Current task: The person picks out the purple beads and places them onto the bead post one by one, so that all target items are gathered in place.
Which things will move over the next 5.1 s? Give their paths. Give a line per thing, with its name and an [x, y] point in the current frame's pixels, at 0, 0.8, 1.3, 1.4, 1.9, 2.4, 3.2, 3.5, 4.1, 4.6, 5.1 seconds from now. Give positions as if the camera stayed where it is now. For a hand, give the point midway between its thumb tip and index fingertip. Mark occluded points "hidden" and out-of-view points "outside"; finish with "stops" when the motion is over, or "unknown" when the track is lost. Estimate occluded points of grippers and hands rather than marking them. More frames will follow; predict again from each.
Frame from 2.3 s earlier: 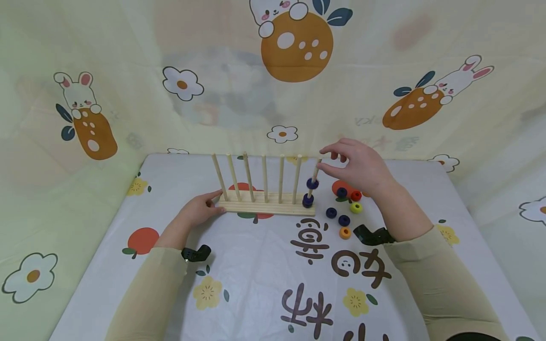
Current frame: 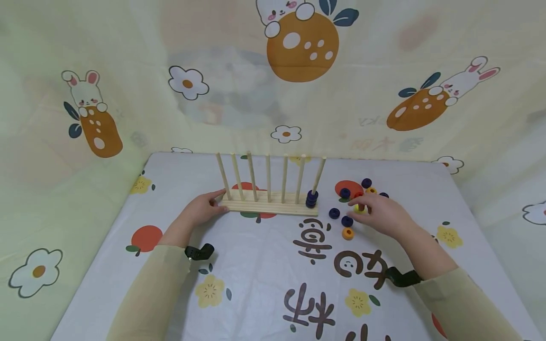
purple bead: [347, 221] [347, 221] [346, 220] [346, 220] [346, 218] [347, 214] [348, 208] [349, 204] [349, 198] [349, 190] [345, 181]
right hand: [356, 211] [357, 220] [354, 219] [354, 219] [353, 219] [355, 215] [357, 209] [357, 206] [357, 202] [356, 192] [352, 184]

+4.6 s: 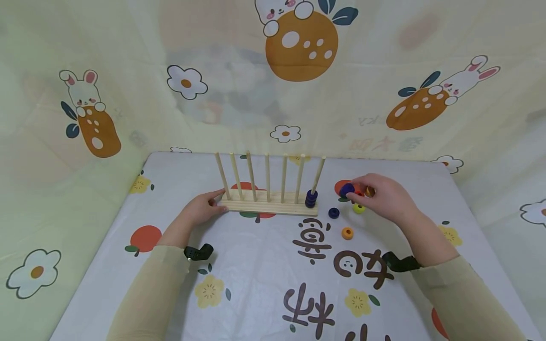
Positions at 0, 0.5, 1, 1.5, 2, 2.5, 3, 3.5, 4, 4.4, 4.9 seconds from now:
purple bead: [348, 189] [344, 180] [342, 171] [340, 158] [332, 154] [327, 155] [323, 156] [323, 157] [319, 170] [313, 190] [313, 190]
right hand: [355, 192] [351, 183] [350, 174] [348, 160] [341, 157] [335, 158] [332, 159] [331, 160] [331, 161] [332, 161] [338, 164]

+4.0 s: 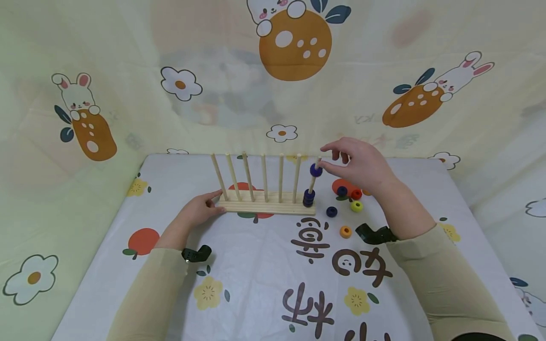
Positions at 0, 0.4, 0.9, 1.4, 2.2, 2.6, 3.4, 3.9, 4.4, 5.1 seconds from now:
purple bead: [316, 170] [310, 190] stops
right hand: [328, 160] [328, 160] [334, 163] [340, 172] [342, 193] [343, 200] [339, 211] [339, 211] [339, 209] [341, 203]

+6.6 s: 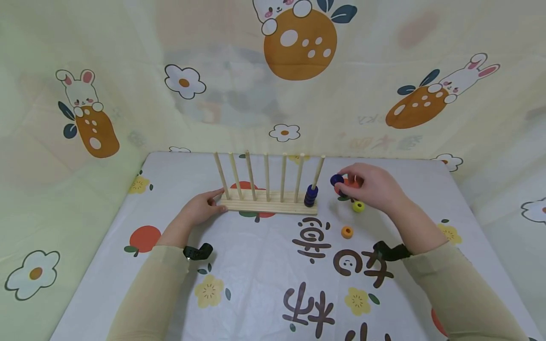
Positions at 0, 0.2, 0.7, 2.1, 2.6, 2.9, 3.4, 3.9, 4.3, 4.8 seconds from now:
purple bead: [337, 180] [338, 176] [337, 165] [324, 155] [322, 157] [322, 157] [314, 186] stops
right hand: [345, 183] [345, 179] [345, 167] [331, 158] [330, 160] [329, 160] [329, 160] [335, 161] [346, 163] [364, 169]

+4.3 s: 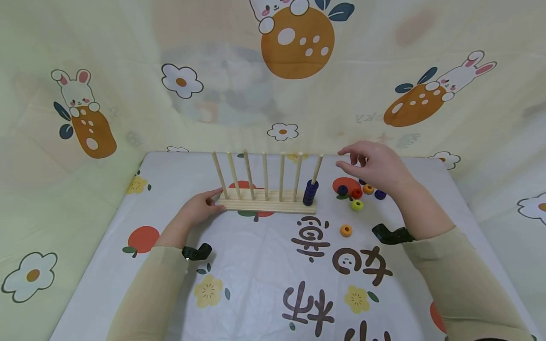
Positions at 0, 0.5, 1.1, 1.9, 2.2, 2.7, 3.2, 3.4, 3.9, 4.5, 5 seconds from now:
purple bead: [380, 194] [380, 194] [380, 194] [380, 194] [380, 193] [380, 193] [380, 191] [379, 190] [379, 189] [375, 188] [372, 184]
right hand: [344, 161] [362, 167] [377, 178] [387, 191] [386, 193] [385, 194] [384, 191] [384, 192] [384, 191] [379, 189] [375, 185]

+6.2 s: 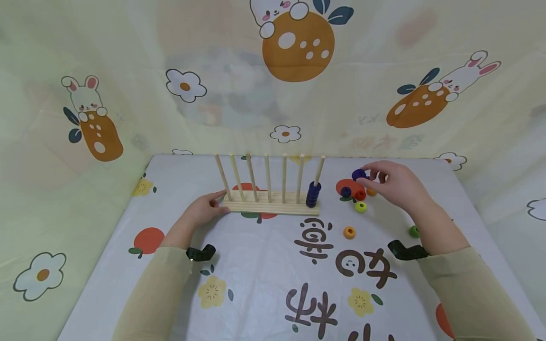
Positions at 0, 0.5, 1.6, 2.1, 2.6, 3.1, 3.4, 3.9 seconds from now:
purple bead: [359, 175] [354, 169] [336, 157] [329, 155] [325, 155] [322, 158] stops
right hand: [364, 177] [359, 171] [344, 159] [336, 157] [332, 157] [329, 160] stops

